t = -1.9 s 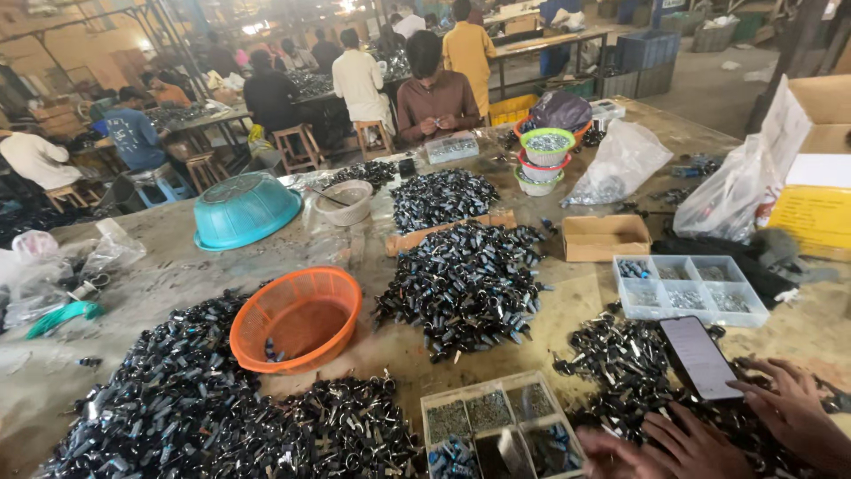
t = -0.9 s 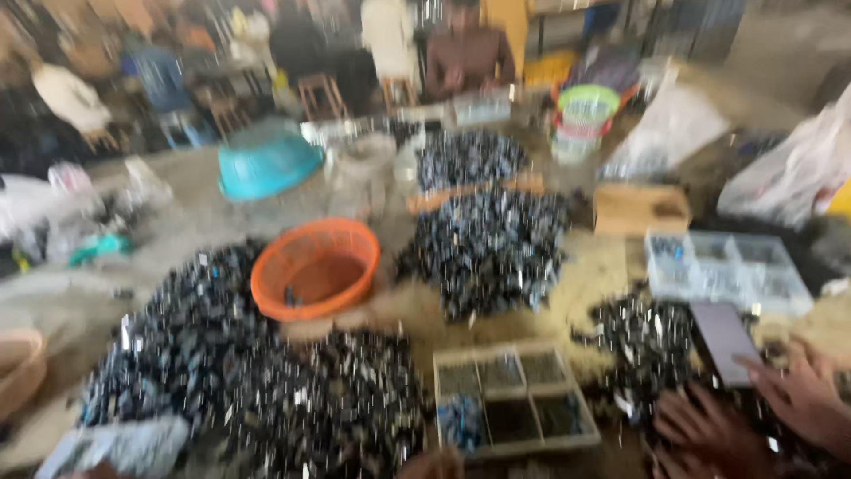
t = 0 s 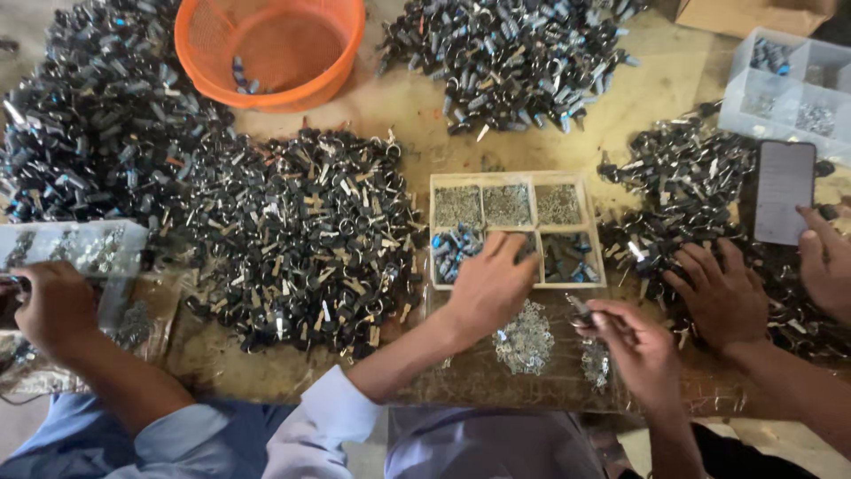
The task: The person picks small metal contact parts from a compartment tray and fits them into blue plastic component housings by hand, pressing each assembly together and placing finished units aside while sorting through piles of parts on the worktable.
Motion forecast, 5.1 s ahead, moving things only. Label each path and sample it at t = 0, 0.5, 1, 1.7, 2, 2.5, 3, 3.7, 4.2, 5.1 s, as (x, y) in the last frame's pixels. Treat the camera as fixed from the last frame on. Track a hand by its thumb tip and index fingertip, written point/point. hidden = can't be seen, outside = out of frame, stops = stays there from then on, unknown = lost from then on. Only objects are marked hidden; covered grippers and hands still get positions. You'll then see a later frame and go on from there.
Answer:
blue-tipped lock cylinder housing: hidden hidden (484, 239) (493, 249) stops
left hand: (527, 281)/(535, 258) (564, 256)/(565, 252) (486, 240)/(503, 232) (490, 255)/(487, 242) (489, 258)/(489, 245) (495, 262)/(493, 244) stops
right hand: (599, 322)/(591, 307) (588, 318)/(577, 294) (512, 265)/(511, 252) (511, 268)/(513, 254) (516, 260)/(516, 250) (515, 253)/(504, 244) (522, 254)/(519, 241) (513, 253)/(509, 246) stops

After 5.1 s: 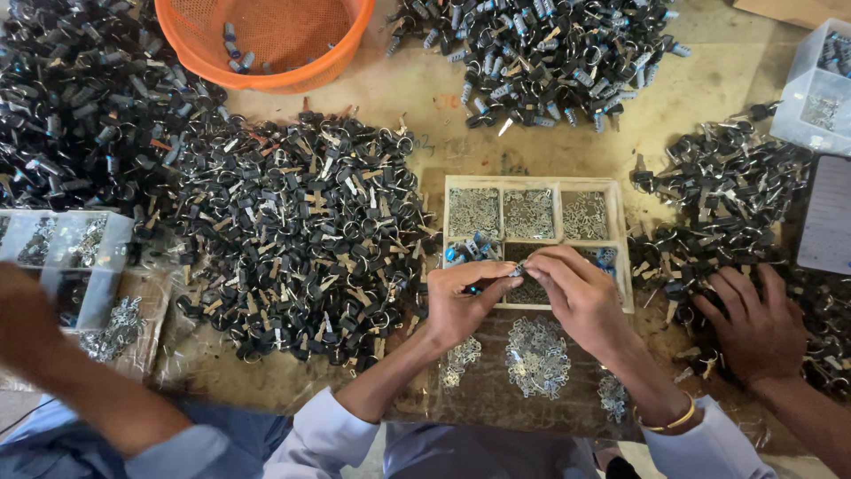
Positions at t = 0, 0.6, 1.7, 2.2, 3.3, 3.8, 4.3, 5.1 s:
right hand: (534, 273)/(533, 260) (534, 272)/(527, 264) (527, 275)/(521, 270) (541, 264)/(543, 253) (528, 275)/(530, 267) (534, 284)/(532, 270) stops

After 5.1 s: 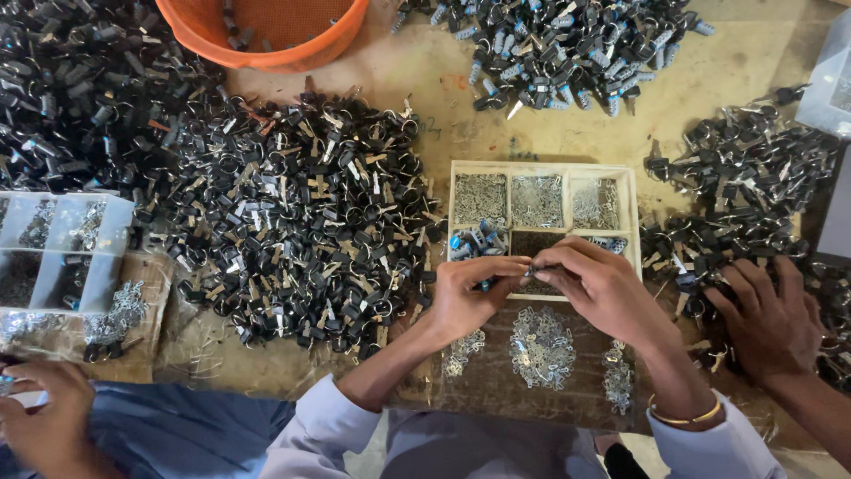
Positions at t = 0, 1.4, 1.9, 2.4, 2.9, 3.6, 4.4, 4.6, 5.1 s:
blue-tipped lock cylinder housing: (529, 270) (533, 263) (532, 263) (526, 264) (526, 258) (442, 374) (468, 411) (471, 412) (483, 412)
left hand: (517, 279)/(523, 267) (519, 272)/(521, 264) (518, 273)/(520, 263) (517, 274)/(519, 262) (519, 270)/(517, 258) (435, 386)/(423, 375) (468, 426)/(462, 413) (471, 427)/(466, 413) (481, 426)/(476, 411)
right hand: (542, 280)/(538, 262) (551, 256)/(551, 245) (552, 258)/(543, 251) (546, 266)/(536, 249) (624, 319)/(624, 306) (504, 374)/(506, 345) (495, 428)/(497, 387) (498, 427)/(499, 392) (517, 419)/(519, 408)

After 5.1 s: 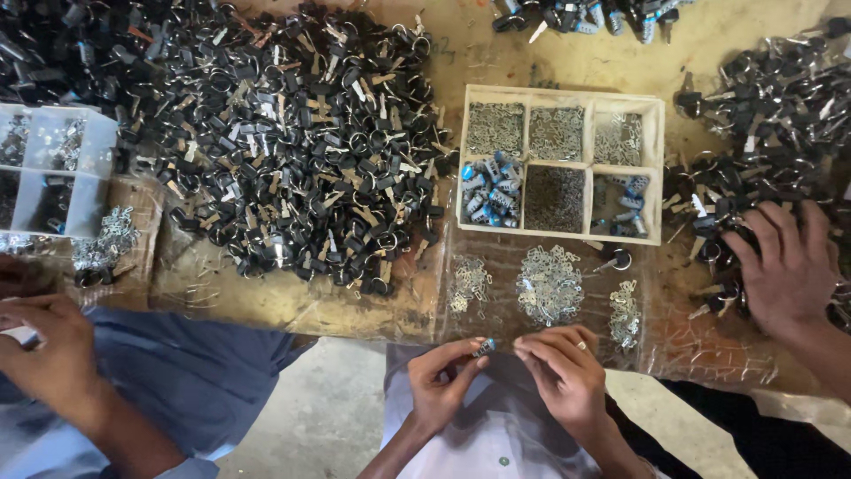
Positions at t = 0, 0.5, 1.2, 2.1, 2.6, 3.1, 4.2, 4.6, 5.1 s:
blue-tipped lock cylinder housing: (484, 347) (490, 343) (478, 342) (503, 347) (491, 348) (491, 348) (468, 341) (499, 347) (506, 346)
left hand: (481, 361)/(476, 346) (485, 355)/(482, 338) (471, 357)/(472, 341) (498, 362)/(497, 344) (485, 363)/(484, 345) (486, 362)/(484, 346) (464, 356)/(462, 338) (494, 361)/(494, 344) (499, 359)/(499, 339)
right hand: (519, 352)/(522, 342) (505, 353)/(518, 330) (503, 353)/(499, 327) (517, 356)/(528, 341) (513, 352)/(525, 321) (531, 372)/(527, 364) (494, 359)/(496, 346) (560, 342)/(557, 329) (521, 356)/(519, 341)

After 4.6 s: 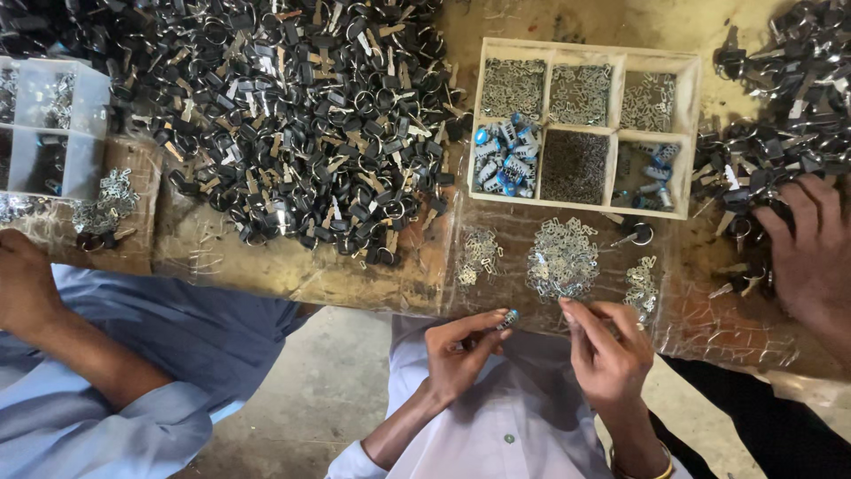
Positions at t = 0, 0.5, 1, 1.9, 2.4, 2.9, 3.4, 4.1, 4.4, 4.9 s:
blue-tipped lock cylinder housing: (507, 319) (514, 319) (524, 326) (528, 331) (519, 330) (517, 329) (523, 327) (528, 334) (519, 328) (528, 320)
left hand: (501, 333)/(501, 316) (506, 332)/(507, 311) (511, 339)/(517, 324) (518, 342)/(522, 329) (511, 342)/(512, 326) (510, 342)/(511, 325) (514, 341)/(514, 321) (519, 346)/(521, 330) (507, 341)/(513, 319) (513, 338)/(520, 320)
right hand: (571, 316)/(569, 302) (529, 329)/(528, 314) (533, 347)/(541, 336) (590, 328)/(589, 304) (589, 344)/(616, 316) (598, 359)/(605, 351) (547, 343)/(552, 337) (583, 348)/(600, 327) (579, 361)/(579, 353) (535, 336)/(545, 324)

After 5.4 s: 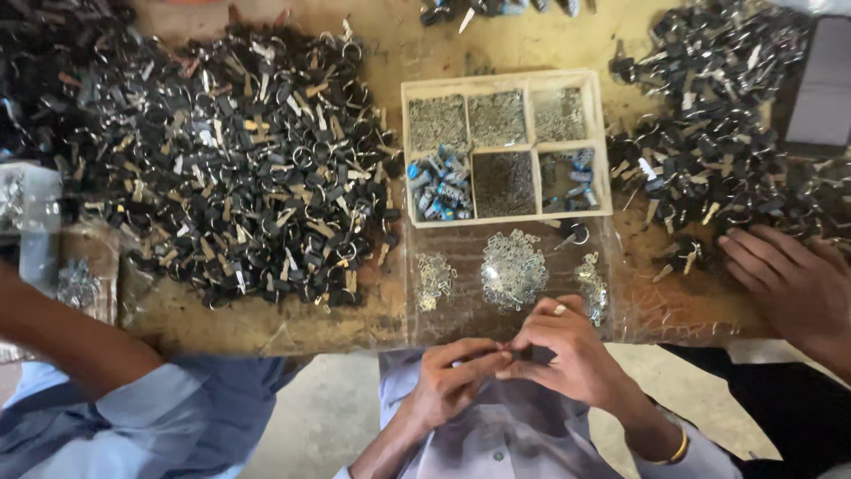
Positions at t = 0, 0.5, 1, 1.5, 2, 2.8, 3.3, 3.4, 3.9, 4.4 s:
blue-tipped lock cylinder housing: (509, 351) (484, 328) (486, 322) (481, 320) hidden hidden hidden hidden hidden hidden
black-headed key with ring: (572, 232) (599, 261) (530, 304) (521, 307) hidden hidden hidden hidden hidden hidden
left hand: (485, 370)/(499, 355) (477, 330)/(481, 323) (487, 320)/(488, 312) (480, 332)/(488, 314) (479, 305)/(484, 288) outside outside outside outside outside
right hand: (506, 371)/(521, 352) (587, 270)/(595, 260) (719, 267)/(706, 216) (718, 284)/(718, 225) (693, 286)/(702, 218) (700, 264)/(689, 214) (718, 278)/(715, 221) (721, 278)/(717, 222) (705, 272)/(706, 214) (696, 275)/(703, 213)

